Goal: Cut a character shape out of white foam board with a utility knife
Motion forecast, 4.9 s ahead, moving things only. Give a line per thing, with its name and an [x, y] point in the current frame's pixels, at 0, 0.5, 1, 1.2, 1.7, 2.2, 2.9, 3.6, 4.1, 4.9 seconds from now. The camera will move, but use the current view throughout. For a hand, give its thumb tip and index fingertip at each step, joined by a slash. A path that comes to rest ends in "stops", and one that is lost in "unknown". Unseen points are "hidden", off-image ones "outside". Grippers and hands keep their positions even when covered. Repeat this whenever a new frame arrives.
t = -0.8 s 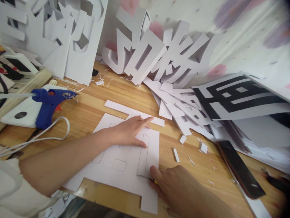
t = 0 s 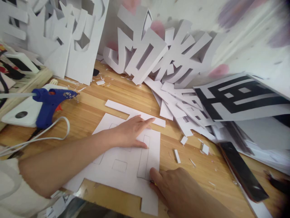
black and yellow utility knife: [153, 182] hidden hidden hidden hidden [157, 182] [152, 182] hidden hidden [171, 168]
left hand: [147, 148]/[156, 119] [151, 156]/[153, 127] stops
right hand: [161, 188]/[160, 189] [164, 190]/[156, 190] [163, 193]/[158, 190] [162, 193]/[159, 191] [166, 196]/[160, 190] [164, 191]/[165, 190] [159, 187]/[160, 186] [163, 202]/[160, 195] [161, 198]/[159, 198] [180, 167]/[176, 170]

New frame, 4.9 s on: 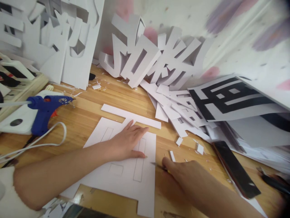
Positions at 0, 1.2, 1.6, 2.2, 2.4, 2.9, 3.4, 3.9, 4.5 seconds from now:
white foam board with traced character: [121, 158] [147, 154] [146, 155] [147, 156] [147, 157] [144, 157] [139, 149] [138, 152] [139, 152]
black and yellow utility knife: [166, 170] [190, 162] stops
left hand: [146, 157]/[149, 129] [165, 143]/[174, 123] [167, 143]/[173, 123] [165, 142]/[173, 123] [165, 142]/[174, 124] [163, 143]/[170, 125] [156, 133]/[157, 121] [158, 138]/[159, 127] [159, 139]/[160, 127]
right hand: [175, 168]/[171, 171] [171, 144]/[170, 133] [171, 144]/[171, 130] [171, 142]/[171, 130] [171, 142]/[171, 132] [168, 143]/[168, 133] [228, 154]/[238, 145] [231, 166]/[244, 158] [221, 161]/[241, 155]

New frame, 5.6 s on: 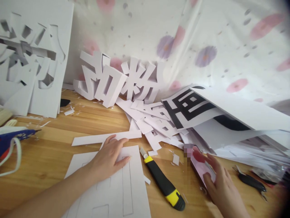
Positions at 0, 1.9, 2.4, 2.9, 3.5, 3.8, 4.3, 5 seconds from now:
right hand: [205, 169]/[204, 154] [226, 187]/[229, 185] [227, 193]/[231, 191] [218, 187]/[220, 175] [216, 190]/[217, 179] [215, 183]/[218, 174] [214, 181]/[219, 173] [201, 169]/[206, 159]

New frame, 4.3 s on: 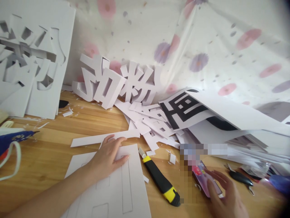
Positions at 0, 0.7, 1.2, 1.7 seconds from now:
left hand: [128, 154]/[128, 140] [127, 154]/[128, 140] [121, 146]/[128, 138] [120, 145]/[127, 135]
right hand: [208, 178]/[212, 171] [196, 167]/[200, 158] [192, 165]/[194, 156] [144, 163]/[140, 153]

